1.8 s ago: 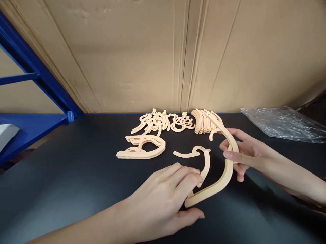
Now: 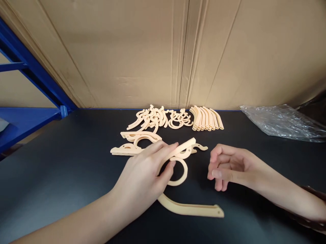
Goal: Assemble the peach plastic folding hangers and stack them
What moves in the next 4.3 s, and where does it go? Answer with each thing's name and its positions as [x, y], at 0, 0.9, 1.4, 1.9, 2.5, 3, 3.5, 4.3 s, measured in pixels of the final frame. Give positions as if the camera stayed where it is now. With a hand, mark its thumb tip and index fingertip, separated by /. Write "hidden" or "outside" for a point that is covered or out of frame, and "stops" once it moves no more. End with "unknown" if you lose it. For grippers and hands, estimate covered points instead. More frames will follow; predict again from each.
peach folding hanger: [171, 183] [173, 178] [174, 177] [168, 163] [176, 163] [175, 162] [174, 162] [173, 165]
peach hanger end piece: [197, 146] [209, 149] [233, 153] [233, 159] [226, 175] [221, 178] [221, 179] [219, 186]
left hand: [171, 159]/[181, 148] [177, 152]/[177, 153] [163, 163]/[182, 158] [212, 227]/[212, 203] [200, 190]/[199, 191] [198, 185]/[210, 176] [200, 188]/[211, 170] [201, 188]/[217, 182]
right hand: [208, 171]/[211, 168] [219, 160]/[224, 166] [222, 157]/[230, 162] [223, 152]/[226, 156] [221, 180]/[233, 188] [222, 184]/[240, 200] [222, 184]/[229, 200] [220, 189]/[234, 205]

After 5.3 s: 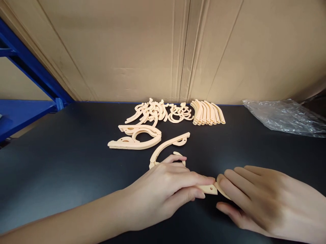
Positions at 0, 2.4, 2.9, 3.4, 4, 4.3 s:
peach folding hanger: [172, 163] [198, 183] [201, 186] [203, 182] [205, 190] [193, 178]
peach hanger end piece: [222, 191] hidden [223, 173] hidden hidden hidden
left hand: [203, 191]/[218, 185] [184, 166]/[191, 157] [185, 165]/[191, 155] [177, 164]/[199, 158] [177, 186]/[201, 152] [196, 209]/[197, 145]

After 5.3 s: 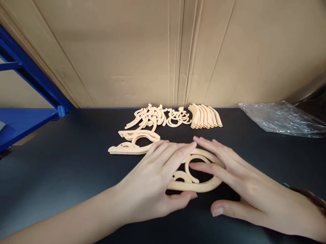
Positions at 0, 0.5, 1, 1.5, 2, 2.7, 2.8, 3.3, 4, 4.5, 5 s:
peach folding hanger: [193, 173] [136, 134] [135, 138] [137, 138] [135, 140] stops
left hand: [188, 186]/[196, 146] [130, 141]/[129, 104] [132, 145]/[136, 112] [134, 146]/[138, 116] [129, 146]/[133, 116] [124, 144]/[131, 120] [124, 145]/[131, 120] [120, 145]/[127, 121] [114, 151]/[125, 120] [115, 146]/[123, 117] [147, 116]/[138, 117]
right hand: [208, 206]/[191, 168] [205, 185]/[193, 168] [203, 184]/[191, 169] [205, 186]/[192, 170] stops

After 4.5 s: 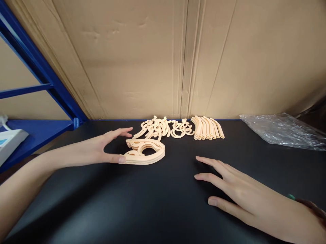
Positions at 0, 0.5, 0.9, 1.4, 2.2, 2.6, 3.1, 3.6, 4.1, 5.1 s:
pair of peach hanger end pieces: hidden hidden hidden hidden [146, 114] [175, 138] [201, 157] [190, 152] stops
left hand: [127, 156]/[133, 129] [154, 127]/[146, 128] [151, 128]/[147, 127] [148, 127]/[144, 126] [152, 116]/[148, 116] [184, 135]/[178, 134] [203, 159]/[198, 155] [192, 177]/[186, 158] [194, 178]/[187, 157] [195, 177]/[188, 155]
right hand: [210, 200]/[196, 181] [210, 199]/[195, 179] [211, 199]/[196, 179] [210, 199]/[196, 179] [210, 200]/[196, 180] [214, 177]/[203, 151] [211, 159]/[204, 154] [201, 151]/[196, 147] [201, 151]/[196, 151] [203, 152]/[199, 151]

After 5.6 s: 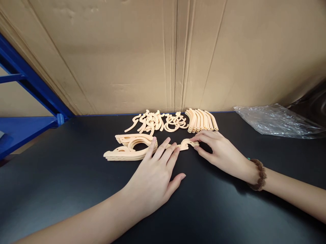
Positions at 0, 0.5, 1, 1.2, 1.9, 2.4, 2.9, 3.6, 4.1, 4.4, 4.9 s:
peach hanger hook: hidden hidden hidden hidden [219, 158] [222, 171] stops
left hand: [185, 171]/[180, 149] [188, 183]/[186, 183] [182, 185]/[172, 197] stops
right hand: [195, 145]/[190, 144] [197, 141]/[191, 134] [174, 123]/[177, 126] [170, 124]/[174, 124] [227, 163]/[240, 172] [221, 159]/[227, 163] [205, 113]/[207, 110] [190, 113]/[191, 110] [203, 111]/[204, 108] [202, 114]/[203, 110] [202, 114]/[203, 111]

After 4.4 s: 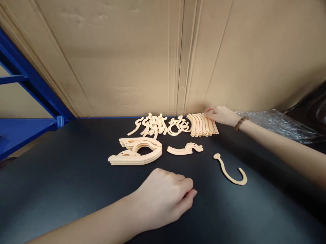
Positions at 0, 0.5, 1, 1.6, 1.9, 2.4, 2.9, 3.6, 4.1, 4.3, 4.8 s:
curved peach hanger arm: hidden hidden [210, 121] [198, 176] [202, 176] [206, 176] [209, 183] [216, 192] [216, 192] [216, 193] [206, 182]
curved peach hanger arm: hidden hidden [213, 122] [215, 194] [215, 200] [228, 162] [210, 164] [208, 169] [208, 174] [208, 175] [210, 177]
left hand: [189, 191]/[178, 203] [190, 191]/[178, 203] [190, 190]/[179, 201] [197, 193]/[185, 206] [196, 189]/[194, 180] [192, 179]/[196, 181] [190, 182]/[197, 189] [190, 188]/[200, 197] [192, 189]/[202, 197] [195, 187]/[201, 190] [188, 175]/[195, 172]
right hand: [204, 118]/[205, 114] [205, 118]/[205, 115] [204, 114]/[205, 112] [202, 171]/[185, 167] [210, 179]/[207, 174] [234, 166]/[245, 170] [220, 168]/[229, 173] [215, 175]/[225, 179] [214, 179]/[222, 182] [212, 178]/[220, 178] [216, 190]/[224, 189]

